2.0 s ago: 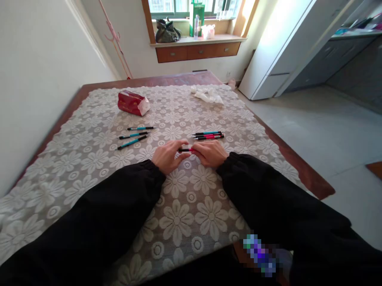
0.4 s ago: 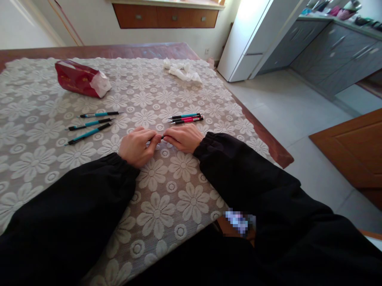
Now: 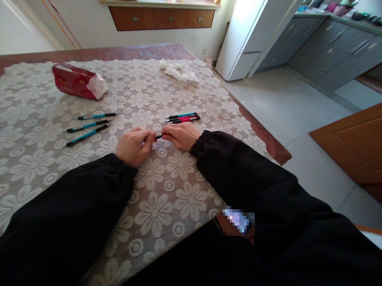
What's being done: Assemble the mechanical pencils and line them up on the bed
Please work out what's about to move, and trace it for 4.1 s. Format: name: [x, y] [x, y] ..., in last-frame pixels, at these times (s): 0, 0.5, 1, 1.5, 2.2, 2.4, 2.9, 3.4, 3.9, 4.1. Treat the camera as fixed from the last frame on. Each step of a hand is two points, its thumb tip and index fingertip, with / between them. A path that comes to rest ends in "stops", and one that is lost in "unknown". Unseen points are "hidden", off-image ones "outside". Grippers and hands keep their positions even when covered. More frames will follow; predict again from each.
pink mechanical pencil: [162, 137] [161, 135] [160, 133] [160, 134] [171, 127] [170, 130] [167, 133] [184, 130] [189, 129] [184, 129]
black pencil grip section: [158, 137] [156, 136] [155, 134] [154, 136] [149, 130] [146, 127] [153, 137] stops
left hand: [155, 135]/[155, 142] [153, 135]/[155, 137] [154, 136]/[155, 134] [149, 128]/[148, 151] [147, 127]/[148, 130] [147, 128]/[146, 127] [155, 138]/[157, 137] [153, 136]/[155, 137] [157, 139]/[159, 140] [154, 139]/[158, 138]
right hand: [162, 137]/[163, 138] [163, 135]/[161, 136] [169, 134]/[160, 134] [169, 135]/[158, 133] [173, 129]/[164, 128] [172, 132]/[163, 132] [169, 135]/[162, 136] [177, 134]/[178, 134] [180, 136]/[184, 130] [183, 129]/[178, 130]

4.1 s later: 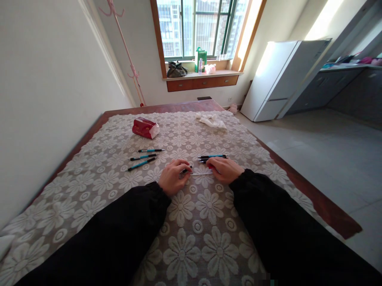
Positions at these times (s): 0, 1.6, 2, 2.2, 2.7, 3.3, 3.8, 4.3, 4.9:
pink mechanical pencil: [214, 168] [213, 173] [210, 172] [205, 168] [204, 170] [210, 167] [208, 166] [209, 165] [215, 162]
left hand: [188, 174]/[192, 173] [196, 207]/[206, 211] [189, 175]/[191, 173] [191, 173]/[190, 173] [188, 166]/[191, 164] [186, 169]/[186, 169] [187, 171]/[189, 170] [190, 174]/[195, 173] [187, 174]/[194, 173]
right hand: [214, 168]/[208, 169] [207, 172]/[206, 173] [206, 172]/[205, 173] [203, 173]/[203, 173] [200, 172]/[201, 174] [207, 168]/[206, 169] [206, 169]/[204, 170] [206, 165]/[205, 163] [212, 163]/[211, 163]

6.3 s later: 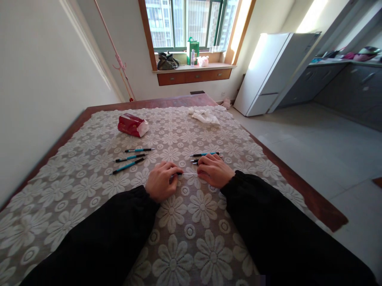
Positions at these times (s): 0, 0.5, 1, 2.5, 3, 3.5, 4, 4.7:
pink mechanical pencil: [201, 172] [199, 173] [202, 170] [212, 168] [200, 173] [197, 176] [192, 172] [192, 172]
left hand: [176, 175]/[184, 173] [177, 176]/[185, 174] [179, 175]/[185, 173] [179, 176]/[185, 173] [182, 176]/[187, 173] stops
right hand: [198, 175]/[199, 175] [196, 174]/[196, 174] [196, 171]/[196, 172] [209, 170]/[208, 171] [197, 173]/[196, 173] [198, 177]/[198, 174] [197, 172]/[195, 172] [194, 173]/[192, 172]

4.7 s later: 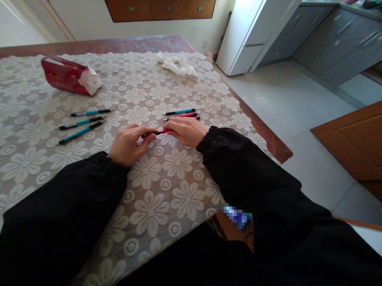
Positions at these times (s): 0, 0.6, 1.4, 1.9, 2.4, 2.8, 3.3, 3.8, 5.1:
pink mechanical pencil: [164, 132] [163, 132] [163, 134] [162, 134] [161, 134] [162, 132] [157, 129] [158, 131] [151, 126]
black pencil grip section: [153, 133] [154, 134] [153, 135] [151, 136] [151, 135] [149, 134] [144, 131] [146, 134] [138, 130]
left hand: [154, 136]/[157, 133] [154, 136]/[158, 133] [155, 139]/[160, 134] [155, 139]/[160, 134] [156, 138]/[159, 134] [153, 136]/[158, 133] [151, 133]/[153, 129] [155, 135]/[154, 132] [145, 127]/[145, 127]
right hand: [166, 132]/[164, 132] [165, 132]/[164, 134] [163, 135]/[164, 135] [163, 136]/[165, 135] [163, 133]/[165, 135] [164, 134]/[162, 132] [165, 130]/[163, 129] [164, 132]/[167, 133] [153, 127]/[155, 125]

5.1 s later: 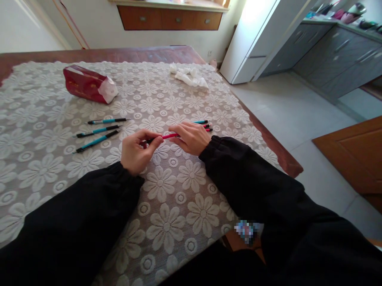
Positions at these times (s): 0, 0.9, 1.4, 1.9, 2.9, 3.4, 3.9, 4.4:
pink mechanical pencil: [167, 137] [171, 142] [171, 138] [174, 136] [193, 123] [193, 123] [187, 126] [187, 126]
black pencil grip section: [154, 140] [157, 143] [161, 139] [162, 137] [183, 125] [183, 124] [184, 128] hidden
teal mechanical pencil: [97, 141] [97, 141] [97, 141] [97, 141] [97, 141] [97, 141] [97, 141] [110, 133]
left hand: [162, 138]/[161, 137] [166, 142]/[164, 141] [159, 135]/[162, 142] [158, 136]/[160, 148] [162, 139]/[163, 141] [163, 140]/[164, 142] [161, 140]/[163, 141] [107, 135]/[106, 134]
right hand: [170, 138]/[170, 135] [173, 139]/[175, 138] [175, 138]/[176, 136] [178, 135]/[180, 133] [198, 122]/[197, 123] [198, 124]/[195, 124] [193, 130]/[186, 121] [193, 129]/[181, 125]

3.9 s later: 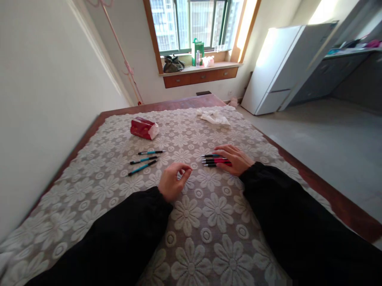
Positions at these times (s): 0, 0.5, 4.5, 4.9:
teal mechanical pencil: [143, 168] [152, 163] hidden hidden
left hand: [190, 171]/[191, 172] [149, 164]/[149, 163] [186, 171]/[193, 174] [186, 173]/[197, 168]
right hand: [217, 163]/[211, 155] [217, 162]/[206, 158] [201, 172]/[203, 174] [208, 167]/[205, 171]

